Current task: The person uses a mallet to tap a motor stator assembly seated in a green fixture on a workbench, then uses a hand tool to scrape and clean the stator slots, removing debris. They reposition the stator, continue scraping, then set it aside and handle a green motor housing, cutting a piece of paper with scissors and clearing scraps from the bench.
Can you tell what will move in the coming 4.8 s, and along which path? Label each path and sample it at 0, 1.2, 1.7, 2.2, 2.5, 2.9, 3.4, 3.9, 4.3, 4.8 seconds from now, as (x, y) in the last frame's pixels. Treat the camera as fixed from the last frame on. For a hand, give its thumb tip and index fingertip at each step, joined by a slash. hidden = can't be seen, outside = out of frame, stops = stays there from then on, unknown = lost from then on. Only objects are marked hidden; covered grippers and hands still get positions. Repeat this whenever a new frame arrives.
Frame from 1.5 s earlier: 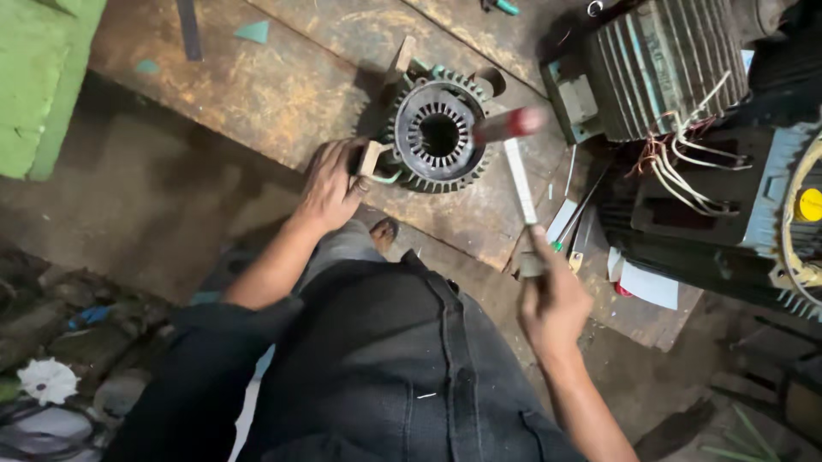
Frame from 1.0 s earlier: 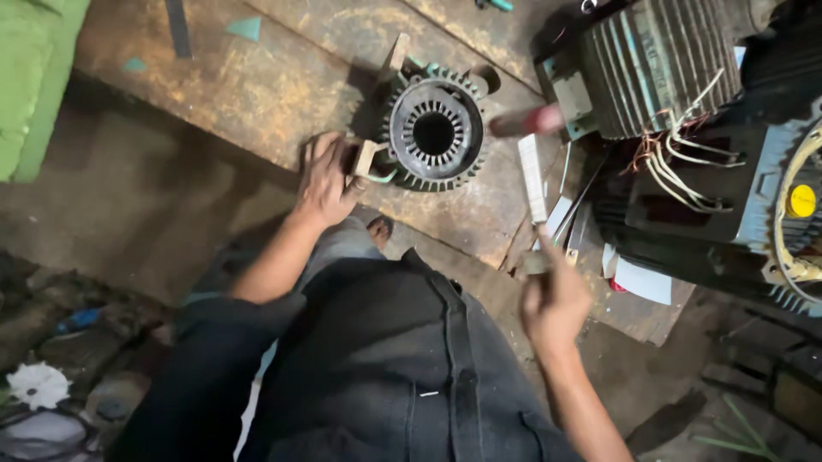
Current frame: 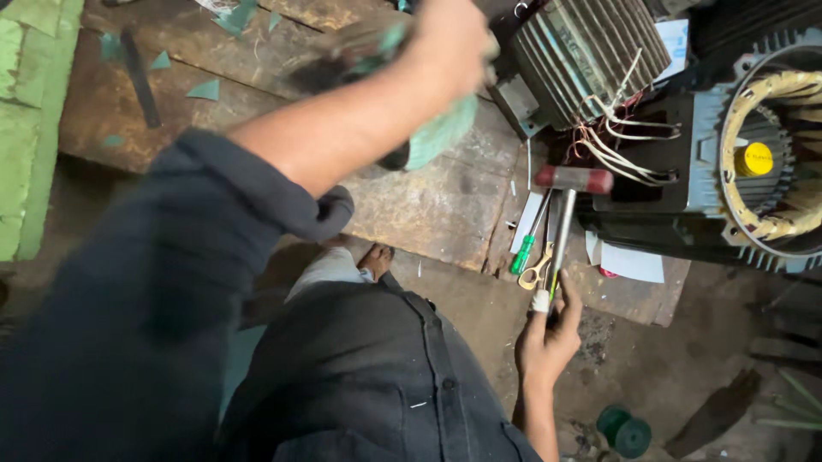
red-headed mallet with metal handle: (564, 225) (436, 213) (429, 225) (409, 236) (367, 252) (427, 262) (427, 247) (527, 198) (436, 199) (469, 191)
small green finned motor stator: (417, 109) (323, 209) (288, 195) (267, 181) (261, 178) (268, 178) (280, 184) (311, 194) (333, 201) (351, 203)
left hand: (483, 70)/(466, 58) (293, 296)/(277, 275) (265, 244)/(231, 194) (236, 240)/(215, 209) (224, 239)/(203, 210) (227, 241)/(205, 212) (244, 240)/(219, 218) (271, 245)/(246, 224) (292, 246)/(263, 225) (312, 255)/(271, 220)
right hand: (544, 295)/(566, 274) (454, 288)/(443, 253) (409, 290)/(394, 255) (360, 287)/(341, 250) (338, 310)/(324, 277) (340, 321)/(332, 286) (384, 321)/(383, 287) (476, 285)/(484, 257) (456, 285)/(441, 252) (487, 272)/(490, 246)

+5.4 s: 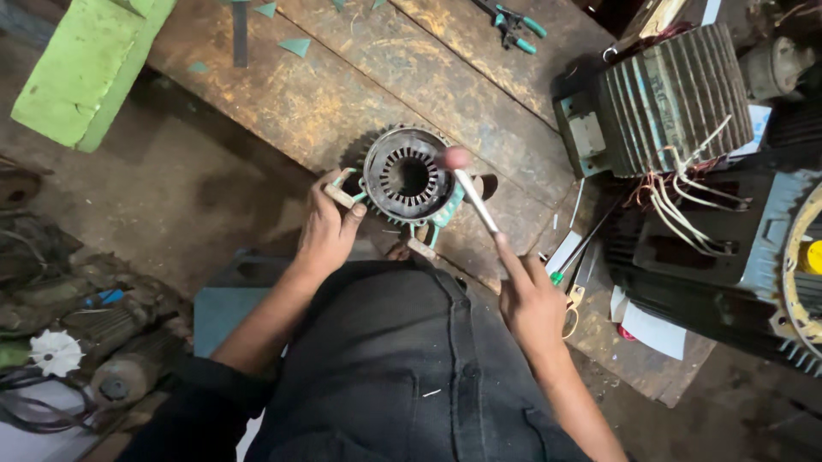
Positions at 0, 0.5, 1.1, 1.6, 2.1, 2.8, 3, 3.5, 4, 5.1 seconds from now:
red-headed mallet with metal handle: (477, 201) (506, 189) (510, 220) (526, 201) (513, 208) stops
small green finned motor stator: (408, 177) (409, 176) (408, 176) (405, 173) (407, 170) (381, 106) stops
worn paintbrush: hidden hidden hidden outside outside outside outside outside (441, 168) (407, 107)
left hand: (365, 207)/(336, 172) (351, 207)/(324, 170) (349, 208)/(320, 170) (346, 203)/(320, 163) (350, 186)/(327, 143) (257, 31)/outside outside outside (233, 68)/(252, 97) (162, 42)/(174, 53)
right hand: (513, 283)/(505, 238) (513, 272)/(504, 227) (511, 290)/(519, 262) (524, 273)/(533, 233) (466, 170)/(482, 141) (410, 26)/(433, 16) (398, 59)/(424, 50) (291, 47)/outside (361, 101)/(369, 61) outside

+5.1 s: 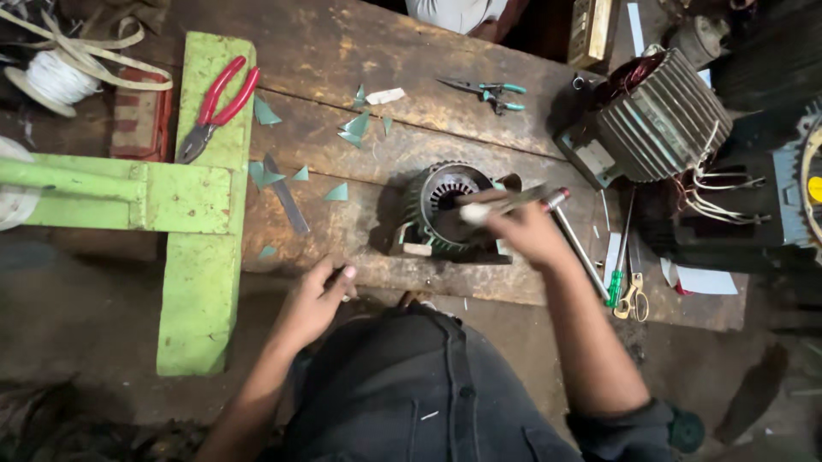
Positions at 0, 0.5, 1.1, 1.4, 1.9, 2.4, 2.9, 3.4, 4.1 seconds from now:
worn paintbrush: (495, 208) (488, 198) (498, 170) (486, 186) (472, 218) (476, 205) (505, 192) (464, 217) (493, 185)
left hand: (352, 272)/(350, 271) (321, 269)/(318, 277) (300, 282)/(303, 285) (286, 284)/(288, 286) (279, 278)/(281, 283) (284, 282)/(286, 285) (275, 290)/(277, 292) (317, 277)/(315, 283) (327, 291)/(328, 293)
right hand: (465, 201)/(462, 193) (462, 195)/(466, 195) (445, 185)/(461, 187) (454, 197)/(468, 185) (434, 206)/(416, 193) (460, 221)/(444, 203) (462, 202)/(455, 180) (448, 226)/(442, 209) (478, 195)/(485, 180)

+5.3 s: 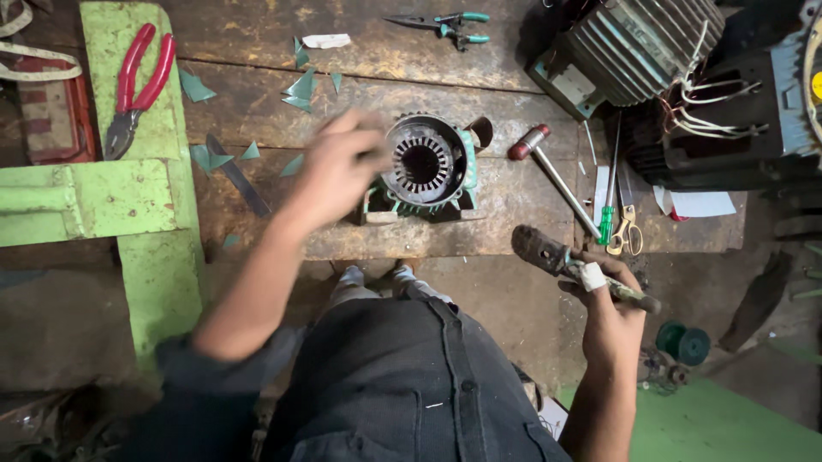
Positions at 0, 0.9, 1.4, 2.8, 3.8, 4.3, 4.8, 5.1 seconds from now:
small green finned motor stator: (420, 166) (420, 166) (420, 166) (420, 166) (405, 141) (333, 143) (319, 122) (338, 130)
worn paintbrush: (578, 267) (479, 273) (414, 165) (501, 173) (592, 239) (576, 223) (582, 219) (564, 228)
left hand: (380, 159)/(384, 154) (376, 271)/(392, 256) (187, 280)/(182, 254) (354, 263)/(343, 242) (520, 151)/(501, 165) (336, 102)/(324, 125) (401, 118)/(347, 36) (405, 191)/(388, 100)
right hand: (591, 267)/(584, 258) (526, 265)/(511, 258) (410, 173)/(406, 147) (504, 189)/(503, 162) (591, 236)/(588, 229) (569, 225)/(567, 211) (580, 223)/(575, 204) (559, 237)/(554, 212)

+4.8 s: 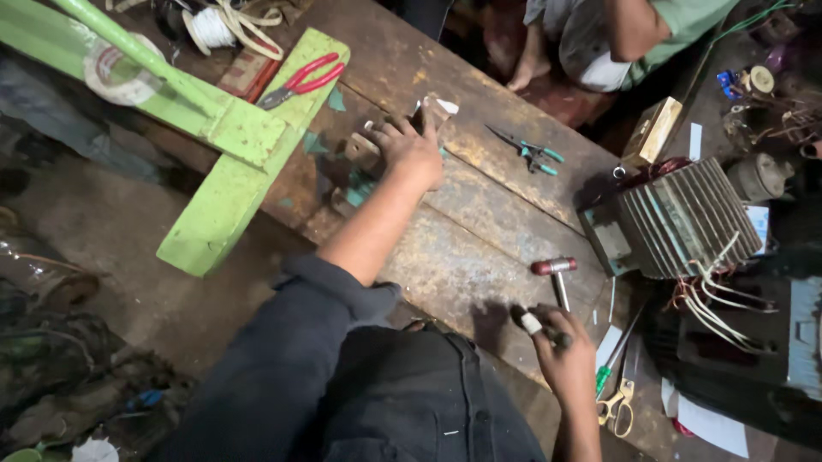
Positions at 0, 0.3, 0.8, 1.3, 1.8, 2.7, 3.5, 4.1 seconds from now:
small green finned motor stator: (383, 160) (393, 172) (399, 162) (384, 159) (382, 167) (391, 151) (395, 160) (396, 152)
worn paintbrush: (539, 327) (521, 329) (459, 263) (384, 187) (382, 205) (390, 200) (407, 202) (413, 211)
left hand: (430, 168)/(419, 94) (404, 221)/(422, 141) (404, 162)/(425, 86) (406, 123)/(401, 87) (402, 129)/(392, 95) (413, 115)/(398, 96) (425, 125)/(407, 100) (428, 115)/(410, 96)
right hand: (535, 330)/(539, 310) (513, 336)/(518, 310) (454, 283)/(456, 250) (375, 207)/(374, 189) (362, 214)/(366, 192) (395, 199)/(392, 189) (412, 212)/(412, 186) (401, 212)/(405, 193)

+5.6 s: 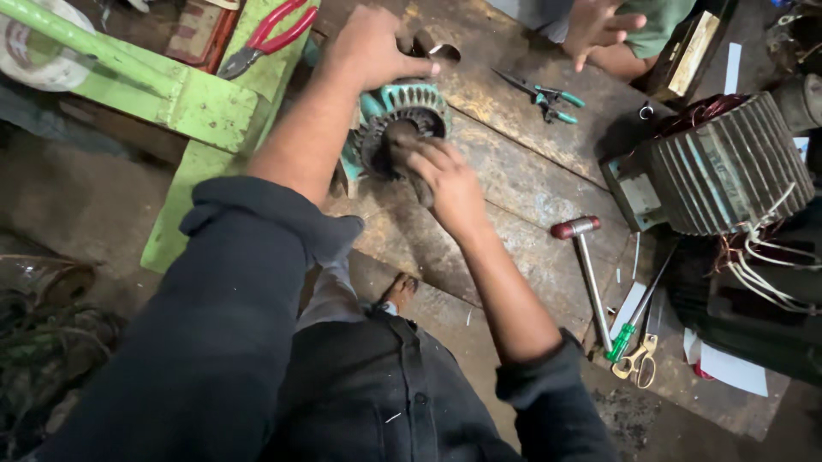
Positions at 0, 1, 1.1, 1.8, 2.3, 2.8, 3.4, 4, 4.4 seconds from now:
small green finned motor stator: (398, 118) (396, 126) (394, 124) (399, 125) (399, 137) (399, 135) (401, 126) stops
worn paintbrush: (414, 163) (456, 176) (416, 178) (414, 197) (436, 203) (458, 195) (431, 182) (427, 186) (453, 165)
left hand: (433, 71)/(403, 48) (431, 83)/(401, 53) (430, 82)/(400, 52) (433, 88)/(402, 57) (431, 94)/(404, 61) (433, 87)/(403, 56) (432, 88)/(404, 59) (432, 80)/(402, 52) (428, 76)/(397, 55)
right hand: (412, 179)/(407, 160) (434, 181)/(441, 165) (430, 179)/(437, 161) (412, 200)/(415, 177) (430, 219)/(436, 201) (447, 183)/(451, 180) (441, 178)/(433, 174) (419, 183)/(421, 165) (428, 186)/(432, 167)

